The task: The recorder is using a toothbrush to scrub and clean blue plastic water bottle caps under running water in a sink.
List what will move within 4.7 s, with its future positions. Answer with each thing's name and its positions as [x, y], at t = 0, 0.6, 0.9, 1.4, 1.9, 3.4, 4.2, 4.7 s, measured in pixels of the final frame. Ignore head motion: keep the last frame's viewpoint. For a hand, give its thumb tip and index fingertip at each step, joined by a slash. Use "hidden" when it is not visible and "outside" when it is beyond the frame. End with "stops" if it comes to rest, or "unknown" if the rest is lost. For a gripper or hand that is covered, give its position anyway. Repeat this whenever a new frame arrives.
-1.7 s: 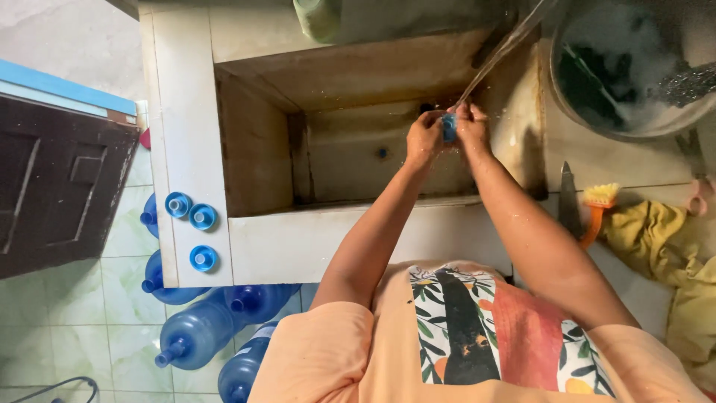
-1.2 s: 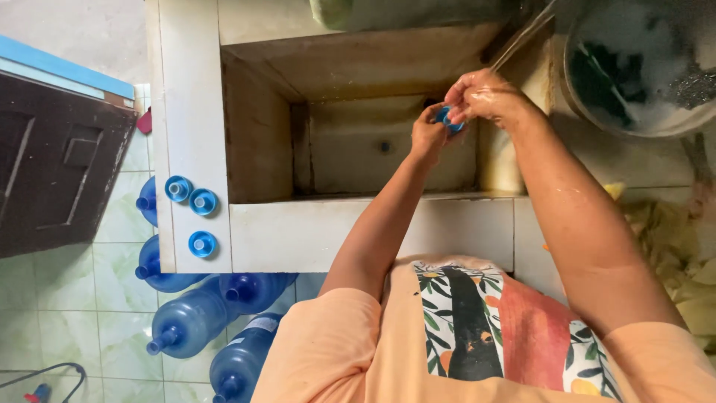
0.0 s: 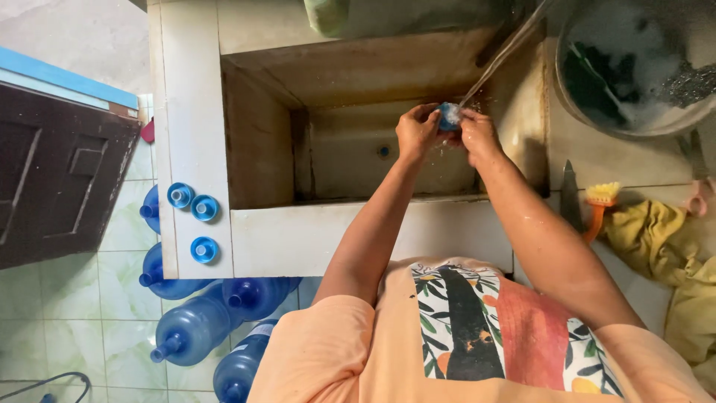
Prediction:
blue plastic bottle cap: [449, 116] [452, 121] [441, 124] [447, 111] [442, 111] [514, 139] outside outside
left hand: [437, 111]/[434, 105] [446, 121]/[448, 108] [434, 131]/[436, 111] [439, 120]/[442, 102] [432, 110]/[430, 104] [493, 140]/[500, 126] outside outside
right hand: [457, 114]/[449, 114] [460, 114]/[456, 113] [446, 126]/[438, 120] [457, 108]/[452, 98] [451, 110]/[444, 107] [524, 150]/[524, 132] outside outside

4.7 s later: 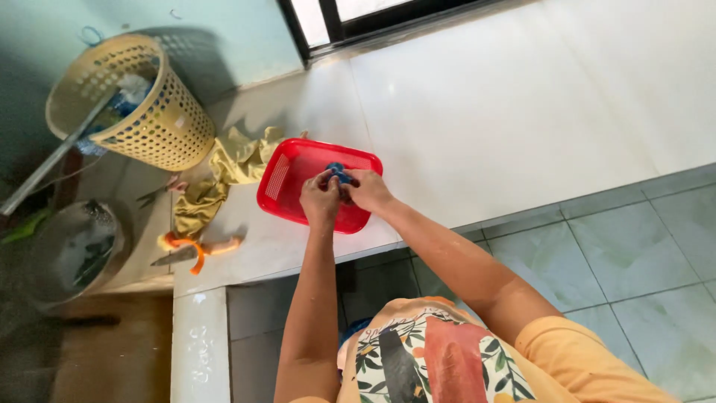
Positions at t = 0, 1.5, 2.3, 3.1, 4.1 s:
white and green toothbrush: [88, 266] [88, 266] [88, 266] [88, 266] [64, 269]
left hand: [335, 178]/[328, 172] outside outside outside outside
right hand: [343, 184]/[343, 171] outside outside outside [76, 265]/[87, 278]

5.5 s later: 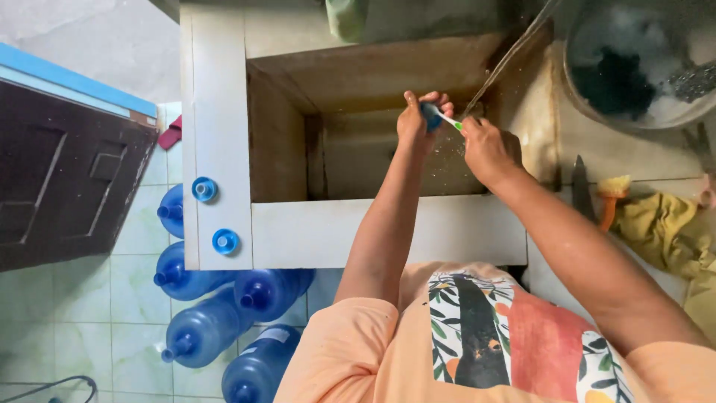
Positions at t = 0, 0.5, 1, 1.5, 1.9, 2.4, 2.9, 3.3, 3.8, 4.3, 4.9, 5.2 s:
blue plastic bottle cap: [430, 116] [410, 113] [421, 114] [410, 116] [416, 113] [409, 118] [408, 103] [409, 106] [397, 108] [411, 132] [444, 134] [542, 99]
white and green toothbrush: [453, 122] [434, 121] [437, 115] [430, 141] [429, 137] [437, 133] [436, 116] [413, 130] [410, 137] [432, 135] [466, 140] [577, 117]
left hand: [403, 90]/[434, 93] [383, 93]/[417, 92] [391, 92]/[431, 89] [374, 98]/[419, 90] [376, 96]/[423, 90] [378, 86]/[417, 102] [396, 83]/[411, 90] [379, 87]/[412, 85] [371, 90]/[396, 86] [389, 92]/[425, 126] [415, 101]/[455, 121] [534, 65]/[550, 90]
right hand: [465, 131]/[465, 130] [445, 130]/[449, 132] [447, 121]/[453, 123] [443, 152]/[446, 152] [442, 147]/[445, 144] [453, 145]/[454, 139] [453, 125]/[451, 119] [422, 145]/[423, 153] [425, 150]/[429, 148] [449, 138]/[453, 133] [480, 148]/[486, 147] [592, 133]/[594, 133]

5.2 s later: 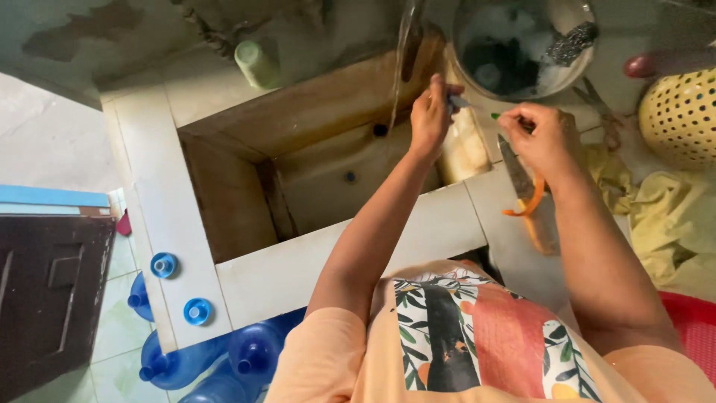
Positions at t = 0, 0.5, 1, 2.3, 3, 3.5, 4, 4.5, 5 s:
blue plastic bottle cap: [452, 103] hidden hidden [357, 174] [354, 167] [349, 168] [334, 177] [336, 179] [342, 178]
white and green toothbrush: [483, 111] [490, 84] [501, 87] [375, 174] [369, 176] [365, 182] [375, 192] [372, 192] [367, 182]
left hand: [437, 76]/[461, 93] [459, 73]/[459, 70] [478, 84]/[477, 85] [335, 149]/[367, 158] [316, 160]/[355, 141] [307, 167]/[348, 138] [296, 152]/[328, 166] [295, 151]/[327, 169] [298, 152]/[332, 173]
right hand: [501, 120]/[504, 120] [520, 84]/[514, 83] [529, 86]/[519, 79] [386, 175]/[397, 170] [380, 179]/[391, 174] [376, 186]/[387, 181] [387, 192]/[393, 188] [385, 193]/[393, 190] [378, 184]/[385, 181]

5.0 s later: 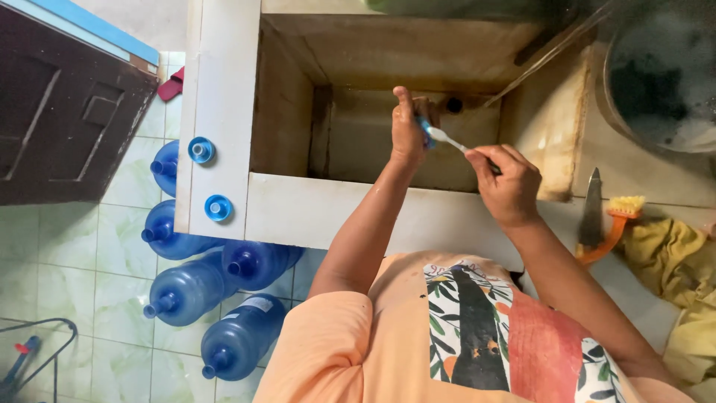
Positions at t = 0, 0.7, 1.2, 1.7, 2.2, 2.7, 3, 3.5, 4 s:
blue plastic bottle cap: [425, 132] [417, 122] [418, 130] [422, 129] [434, 133] [417, 111] [433, 132] [424, 129] [412, 124]
white and green toothbrush: [456, 144] [465, 152] [461, 150] [450, 138] [449, 130] [442, 139] [432, 123] [426, 130] [438, 143]
left hand: [395, 88]/[415, 123] [370, 84]/[401, 114] [367, 104]/[405, 127] [375, 94]/[402, 121] [401, 97]/[429, 119] [396, 78]/[414, 99] [408, 92]/[421, 114] [379, 87]/[410, 113] [376, 87]/[402, 115]
right hand: [468, 151]/[476, 151] [477, 158]/[484, 158] [473, 157]/[481, 158] [461, 145]/[469, 145] [442, 145]/[454, 133] [457, 146]/[464, 154] [446, 135]/[456, 150] [439, 139]/[450, 148] [449, 149]/[460, 154]

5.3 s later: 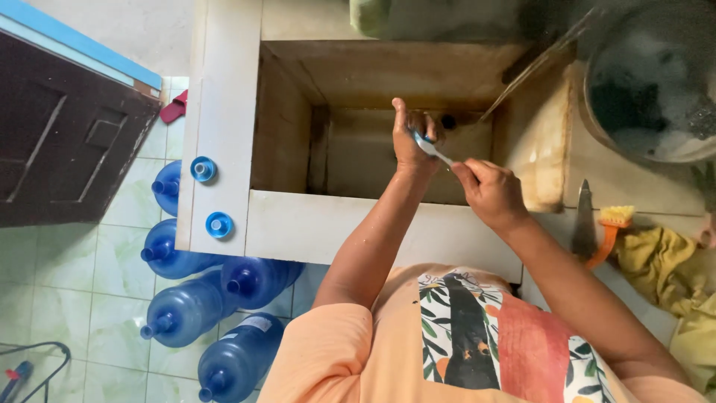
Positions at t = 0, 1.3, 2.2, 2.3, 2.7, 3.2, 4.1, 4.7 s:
blue plastic bottle cap: [422, 141] [422, 136] [414, 133] [409, 133] [416, 137] [413, 129] [451, 141] [461, 131]
white and green toothbrush: [443, 158] [441, 150] [446, 156] [460, 161] [453, 159] [470, 148] [468, 137] [484, 133]
left hand: [391, 100]/[415, 124] [379, 102]/[411, 125] [379, 109]/[405, 124] [372, 109]/[398, 125] [371, 102]/[400, 127] [402, 102]/[407, 115] [451, 101]/[461, 127] [466, 98]/[465, 126]
right hand: [454, 165]/[467, 175] [454, 159]/[460, 172] [456, 165]/[465, 175] [466, 170]/[475, 182] [461, 168]/[474, 179] [478, 161]/[482, 173] [476, 149]/[481, 164] [488, 149]/[496, 168]

